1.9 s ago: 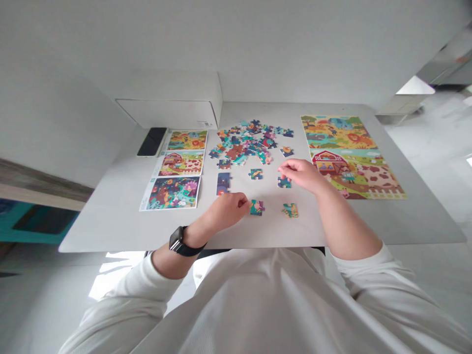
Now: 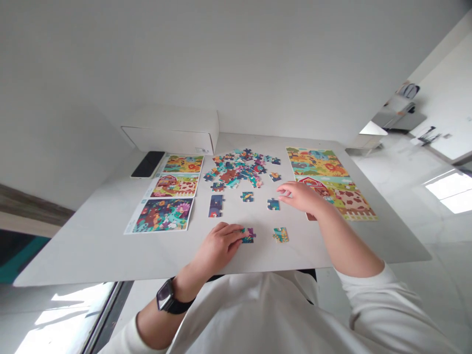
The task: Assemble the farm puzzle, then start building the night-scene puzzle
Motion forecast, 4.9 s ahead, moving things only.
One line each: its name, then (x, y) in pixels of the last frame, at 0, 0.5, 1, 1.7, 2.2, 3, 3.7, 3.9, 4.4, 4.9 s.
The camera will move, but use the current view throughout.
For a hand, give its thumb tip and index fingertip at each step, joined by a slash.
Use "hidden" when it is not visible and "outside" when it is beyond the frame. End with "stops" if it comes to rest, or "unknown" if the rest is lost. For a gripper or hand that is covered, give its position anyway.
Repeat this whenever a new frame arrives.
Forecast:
dark navy puzzle piece: (276, 160) (276, 160) (276, 160) (275, 161) (262, 170) (247, 186) (246, 192) (245, 192) (248, 189) (249, 189)
left hand: (240, 239)/(249, 235) (242, 197)/(245, 198) (244, 198)/(246, 201) (240, 195)/(244, 198) (247, 195)/(245, 194) (243, 189)/(238, 191) (246, 188)/(240, 193) (245, 187)/(241, 192) (247, 187)/(243, 193) (250, 193)/(245, 196)
right hand: (279, 198)/(275, 193) (273, 181)/(277, 178) (280, 183)/(275, 179) (277, 167)/(275, 158) (267, 177)/(262, 159) (256, 190)/(253, 181) (256, 191)/(254, 187) (255, 191)/(255, 187) (256, 190)/(255, 185) (259, 187)/(256, 182)

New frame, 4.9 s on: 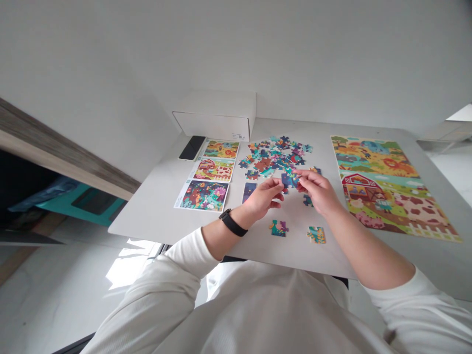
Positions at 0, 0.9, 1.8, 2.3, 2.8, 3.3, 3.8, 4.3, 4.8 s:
dark navy puzzle piece: (289, 180) (288, 181) (285, 184) (286, 186) (286, 185) (287, 186) (284, 189) (265, 185) (269, 187)
left hand: (289, 184)/(281, 187) (290, 185)/(281, 187) (282, 175)/(275, 185) (285, 177)/(279, 187) (286, 180)/(279, 185) (286, 181)/(280, 186) (279, 187)/(277, 188) (260, 179)/(257, 183) (262, 181)/(261, 186)
right hand: (298, 179)/(294, 173) (298, 178)/(297, 177) (295, 182)/(292, 180) (290, 187)/(287, 181) (292, 186)/(288, 180) (293, 184)/(290, 182) (288, 188)/(287, 186) (291, 189)/(288, 185) (286, 193)/(283, 190)

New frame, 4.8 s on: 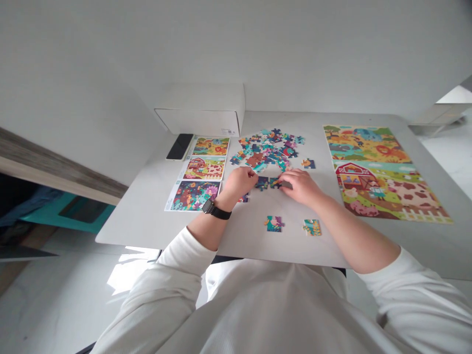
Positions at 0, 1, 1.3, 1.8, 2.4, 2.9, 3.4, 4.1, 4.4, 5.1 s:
blue and teal puzzle piece: hidden hidden hidden hidden hidden hidden hidden (261, 144) (260, 141) (276, 173)
left hand: (254, 177)/(253, 183) (262, 187)/(263, 182) (221, 161)/(221, 154) (241, 172)/(240, 164) (240, 167)/(241, 159) (242, 168)/(243, 164) (239, 167)/(243, 159) (239, 167)/(242, 160) (239, 165)/(241, 156) (274, 175)/(265, 178)
right hand: (280, 187)/(276, 185) (287, 188)/(282, 184) (286, 183)/(282, 181) (286, 184)/(282, 182) (288, 179)/(282, 177) (264, 166)/(259, 161) (271, 156)/(266, 152) (257, 152)/(258, 147) (262, 142)/(261, 139) (281, 169)/(278, 167)

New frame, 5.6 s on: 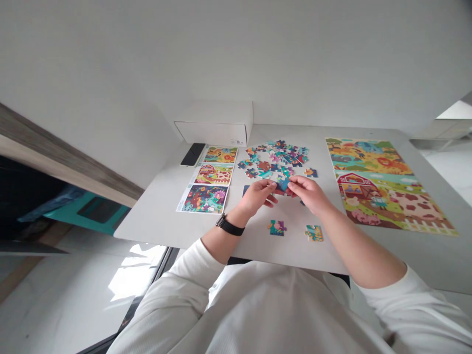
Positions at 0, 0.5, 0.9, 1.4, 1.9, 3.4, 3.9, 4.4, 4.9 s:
blue and teal puzzle piece: (282, 183) (287, 181) (286, 181) (282, 184) (306, 175) (307, 187) (304, 187) stops
left hand: (281, 182)/(277, 190) (288, 189)/(284, 196) (288, 188)/(279, 195) (289, 190)/(279, 196) (288, 199)/(287, 194) (305, 229)/(308, 214) (305, 228)/(308, 212) (301, 221)/(304, 209) (276, 202)/(280, 193)
right hand: (286, 183)/(285, 186) (293, 176)/(290, 178) (290, 183)/(292, 180) (285, 189)/(285, 179) (308, 184)/(305, 170) (312, 194)/(306, 183) (309, 191)/(303, 180) (308, 191)/(303, 185) (306, 189)/(302, 185)

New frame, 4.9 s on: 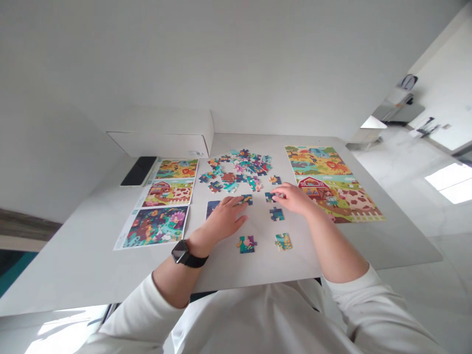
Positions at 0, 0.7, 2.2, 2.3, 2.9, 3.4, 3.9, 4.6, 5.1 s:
red and teal puzzle piece: hidden hidden (258, 197) (258, 199) (255, 198) (255, 199) (255, 199) (254, 196) (247, 197)
left hand: (244, 216)/(248, 205) (244, 215)/(249, 204) (253, 204)/(249, 210) (253, 205)/(248, 210) (250, 203)/(245, 209) (247, 197)/(243, 204) (245, 198)/(242, 205) (253, 201)/(246, 205) (243, 193)/(236, 200)
right hand: (273, 198)/(269, 194) (277, 182)/(275, 179) (261, 204)/(255, 186) (260, 205)/(253, 188) (261, 205)/(254, 192) (261, 205)/(255, 192) (261, 206)/(255, 193) (258, 206)/(257, 192) (262, 202)/(257, 200)

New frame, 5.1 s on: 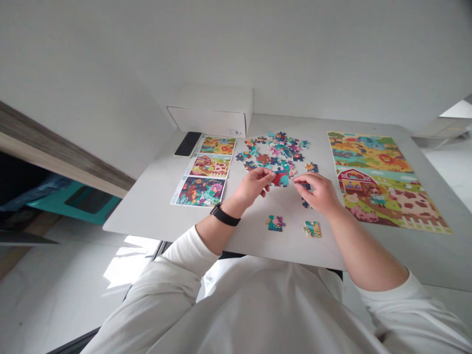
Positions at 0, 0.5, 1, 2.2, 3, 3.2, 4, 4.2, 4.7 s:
red and teal puzzle piece: (281, 178) (285, 187) (261, 185) (241, 210) stops
left hand: (280, 172)/(271, 179) (283, 179)/(278, 185) (257, 182)/(254, 182) (237, 215)/(238, 207) (241, 176)/(240, 174) (247, 168)/(244, 167) (245, 167)/(241, 159) (246, 166)/(244, 158) (252, 167)/(251, 160)
right hand: (297, 184)/(292, 182) (290, 194)/(286, 180) (293, 193)/(287, 177) (292, 191)/(285, 180) stops

